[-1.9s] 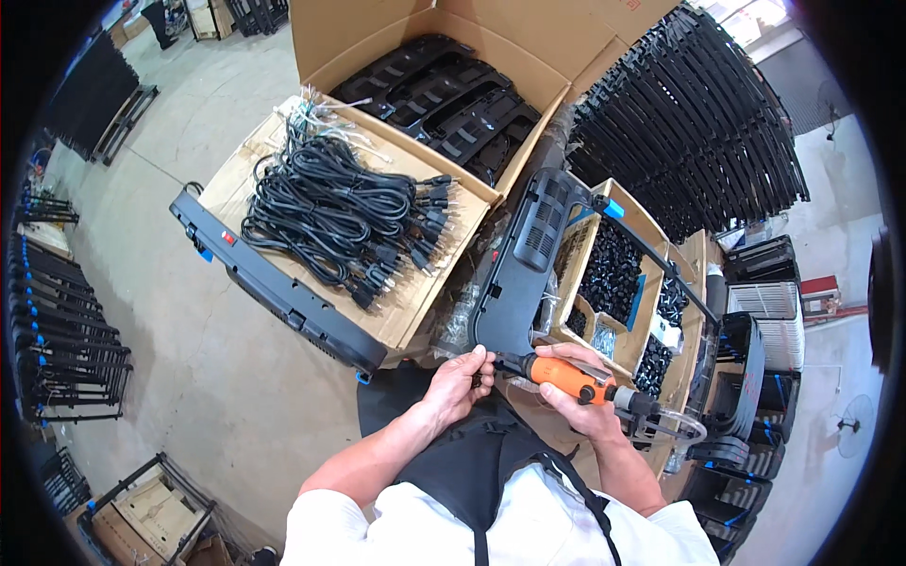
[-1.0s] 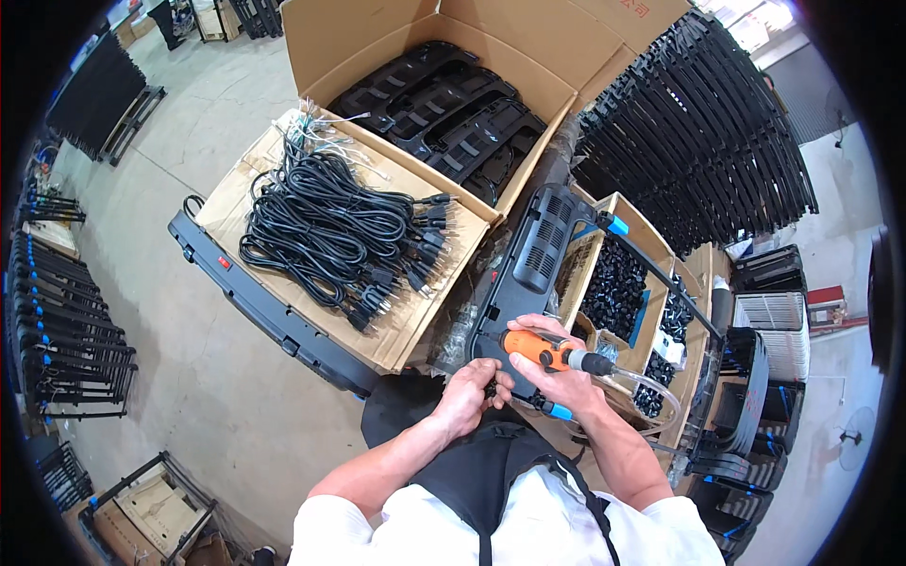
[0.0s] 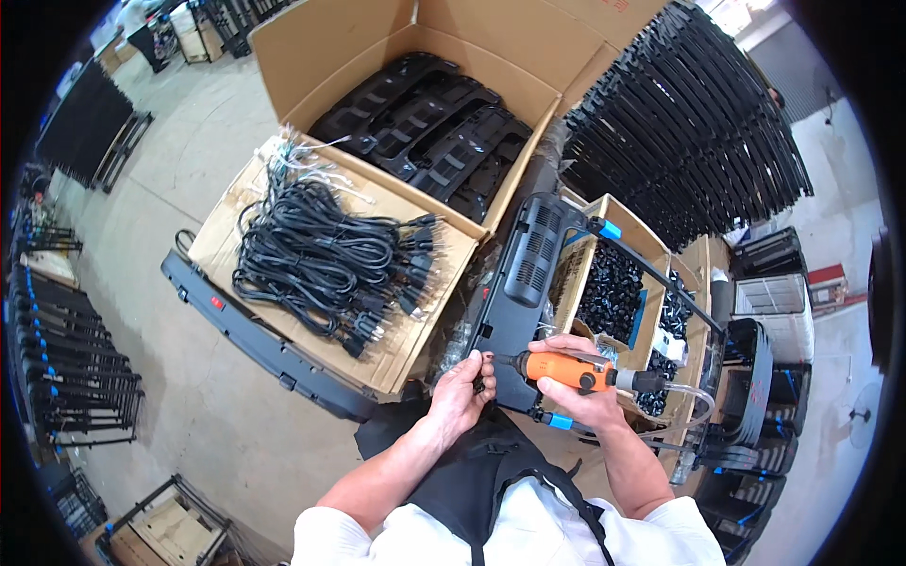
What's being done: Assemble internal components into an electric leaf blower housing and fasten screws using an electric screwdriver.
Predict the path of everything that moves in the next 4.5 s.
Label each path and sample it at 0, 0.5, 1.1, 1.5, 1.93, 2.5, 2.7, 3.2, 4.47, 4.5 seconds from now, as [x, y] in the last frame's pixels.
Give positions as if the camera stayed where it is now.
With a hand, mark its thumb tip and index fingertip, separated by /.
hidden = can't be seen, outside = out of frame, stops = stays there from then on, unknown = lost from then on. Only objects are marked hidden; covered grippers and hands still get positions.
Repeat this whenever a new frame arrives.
orange power screwdriver: [571, 371] [643, 330] [646, 215] [625, 206] [639, 203] [639, 207] [641, 210] [635, 208] [645, 211] [644, 210]
handful of small black screws: [480, 382] [557, 336] [578, 324] [573, 288] [574, 277] [569, 267] [571, 267] [574, 265] [569, 244] [569, 244]
left hand: [477, 353]/[491, 359] [553, 308]/[567, 311] [579, 302]/[589, 307] [572, 267]/[582, 271] [575, 256]/[582, 260] [570, 245]/[576, 247] [570, 245]/[576, 248] [572, 239]/[580, 246] [560, 223]/[570, 226] [558, 221]/[568, 224]
right hand: [541, 385]/[551, 343] [622, 337]/[629, 302] [630, 218]/[632, 197] [613, 212]/[612, 196] [623, 206]/[625, 186] [624, 210]/[625, 193] [624, 211]/[627, 194] [617, 210]/[619, 198] [628, 215]/[629, 192] [627, 215]/[628, 191]

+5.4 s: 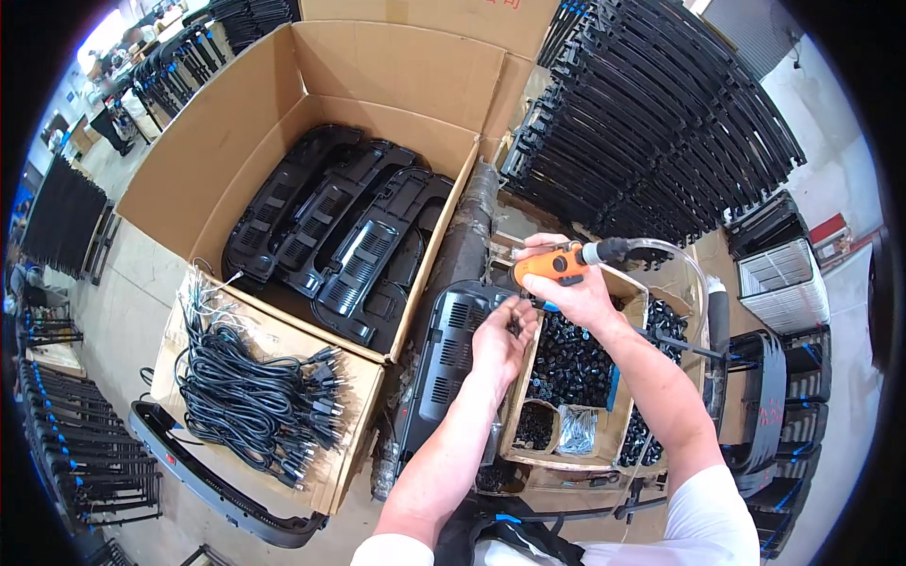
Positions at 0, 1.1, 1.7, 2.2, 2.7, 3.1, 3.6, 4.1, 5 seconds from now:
orange power screwdriver: [555, 265] [522, 256] [540, 285] [505, 293] [476, 291] [474, 290] [600, 383] [676, 449] [644, 445]
handful of small black screws: [515, 325] [509, 359] [484, 331] [478, 339] [507, 398] [500, 432] [487, 475] hidden hidden
left hand: [502, 304]/[515, 300] [499, 328]/[512, 333] [460, 307]/[474, 307] [455, 321]/[473, 314] [493, 379]/[509, 376] [494, 412]/[506, 410] [489, 455]/[503, 460] [505, 469]/[495, 458] [538, 357]/[539, 349]
right hand: [526, 282]/[527, 246] [500, 280]/[497, 261] [512, 308]/[508, 265] [476, 315]/[472, 274] [452, 315]/[446, 292] [451, 314]/[447, 283] [570, 398]/[582, 355] [660, 455]/[677, 425] [632, 446]/[640, 424]

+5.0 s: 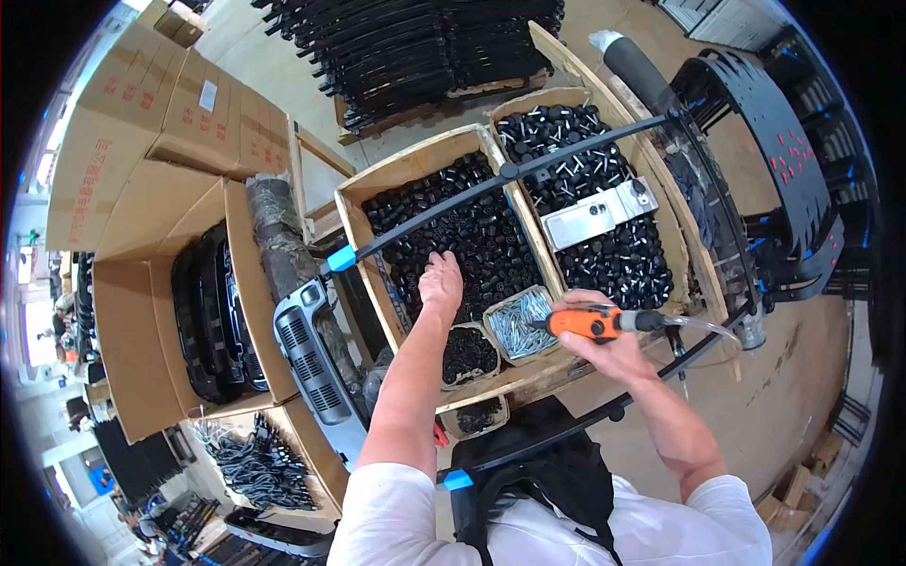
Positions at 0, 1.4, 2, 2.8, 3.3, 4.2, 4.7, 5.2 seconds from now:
orange power screwdriver: [587, 323] [501, 264] stops
black plastic cap: hidden [442, 409] [445, 409] [407, 429] [382, 463] [364, 445] [357, 435] hidden
silver bolt: hidden hidden [449, 403] [382, 423] [349, 441] [350, 449] hidden hidden
left hand: [443, 272]/[439, 264] [435, 411]/[442, 400] [438, 409]/[450, 405] [396, 423]/[409, 422] [374, 467]/[385, 456] [359, 454]/[367, 439] [351, 429]/[367, 423] [345, 429]/[365, 413]
right hand: [560, 339]/[563, 299] [512, 320]/[517, 314] [466, 400]/[467, 395] [404, 434]/[391, 425] [370, 459]/[359, 450] [352, 447]/[351, 443] [346, 438]/[346, 430] [300, 370]/[293, 359]

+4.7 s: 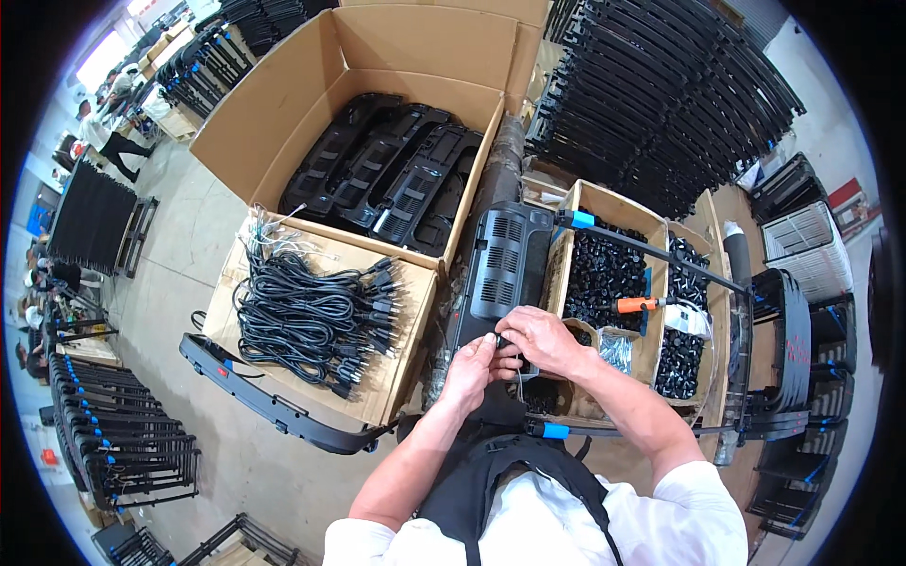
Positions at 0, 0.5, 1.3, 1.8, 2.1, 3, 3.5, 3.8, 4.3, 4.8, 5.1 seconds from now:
orange power screwdriver: [637, 304] [637, 304] [637, 304] [637, 304] [637, 304] [632, 302] [625, 294] [611, 284] [647, 294] [600, 274] [579, 257]
handful of small black screws: hidden hidden hidden hidden hidden [577, 352] [572, 352] [568, 353] [562, 354] [522, 292] [509, 283]
left hand: [491, 336]/[506, 340] [487, 332]/[504, 333] [519, 369]/[528, 369] [563, 367]/[564, 365] [559, 346]/[559, 348] [571, 333]/[580, 336] [570, 353]/[576, 354] [569, 355]/[577, 353] [557, 328]/[566, 329] [506, 268]/[521, 271] [495, 260]/[508, 261]
right hand: [509, 334]/[506, 329] [491, 258]/[489, 247] [551, 294]/[552, 289] [559, 351]/[559, 350] [564, 349]/[563, 348] [622, 303]/[621, 304] [619, 284]/[626, 282] [596, 284]/[608, 272] [622, 294]/[631, 277] [572, 282]/[583, 249] [550, 268]/[561, 235]

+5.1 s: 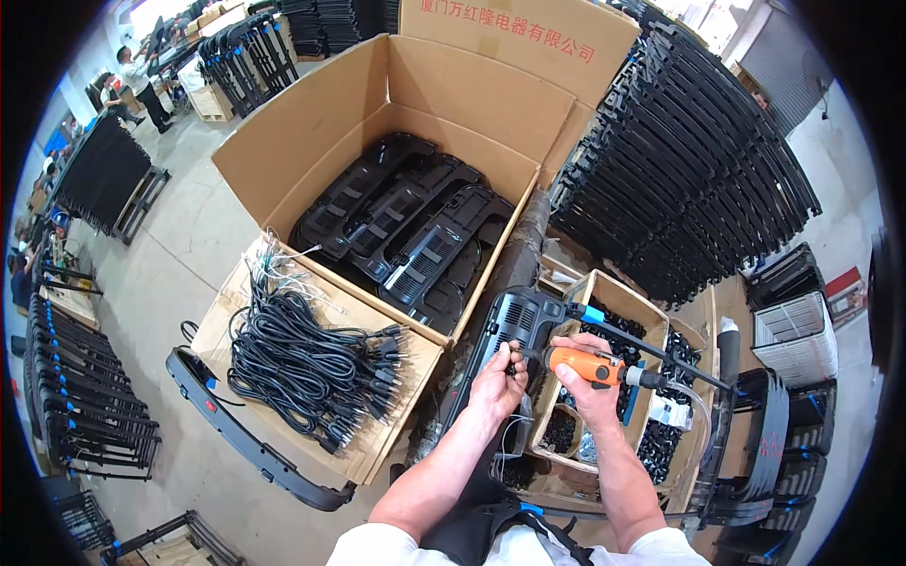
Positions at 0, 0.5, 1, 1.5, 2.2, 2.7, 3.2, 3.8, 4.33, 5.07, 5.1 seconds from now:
orange power screwdriver: [589, 368] [578, 354] [558, 321] [548, 314] [536, 300] [563, 357] [561, 371] [543, 339] [526, 325] [551, 453] [551, 454]
handful of small black screws: [511, 368] [510, 364] [522, 373] [520, 399] [509, 404] [496, 386] [497, 383] [512, 417] [498, 426] [480, 439] [480, 440]
left hand: [501, 343]/[514, 345] [499, 340]/[514, 340] [511, 352]/[528, 351] [521, 376]/[535, 374] [509, 381]/[521, 379] [484, 361]/[499, 361] [484, 360]/[499, 358] [510, 394]/[524, 392] [504, 418]/[513, 422] [465, 416]/[481, 416] [466, 417]/[482, 417]
right hand: [558, 371]/[575, 339] [549, 361]/[564, 330] [534, 327]/[549, 299] [525, 322]/[538, 294] [512, 314]/[519, 295] [536, 364]/[547, 329] [534, 378]/[546, 343] [520, 343]/[532, 315] [505, 334]/[511, 312] [524, 453]/[539, 417] [524, 454]/[539, 419]

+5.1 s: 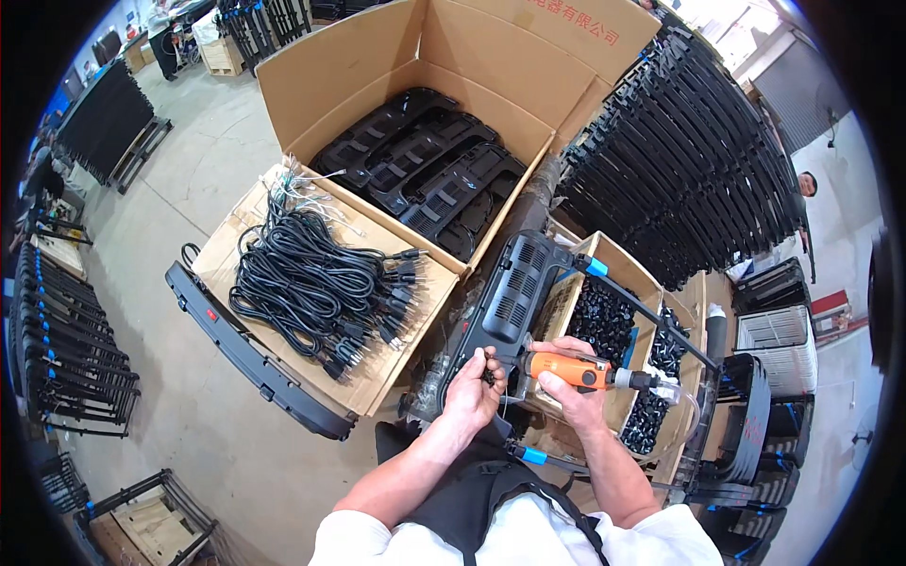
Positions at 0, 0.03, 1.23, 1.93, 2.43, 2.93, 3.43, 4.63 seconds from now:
orange power screwdriver: [573, 372] [574, 374] [519, 356] [554, 381] [546, 387] [520, 383] [499, 388] [559, 474]
handful of small black screws: [488, 375] [488, 376] hidden [470, 400] [474, 402] [472, 401] hidden hidden
left hand: [475, 350]/[491, 352] [476, 351]/[492, 352] [485, 392]/[492, 393] [458, 373]/[474, 376] [465, 376]/[480, 375] [464, 380]/[475, 375] [490, 395]/[504, 394] [552, 458]/[526, 451]
right hand: [542, 379]/[557, 343] [542, 380]/[557, 345] [491, 368]/[490, 345] [526, 396]/[533, 357] [517, 400]/[524, 363] [492, 394]/[495, 362] [478, 399]/[479, 369] [567, 469]/[561, 467]

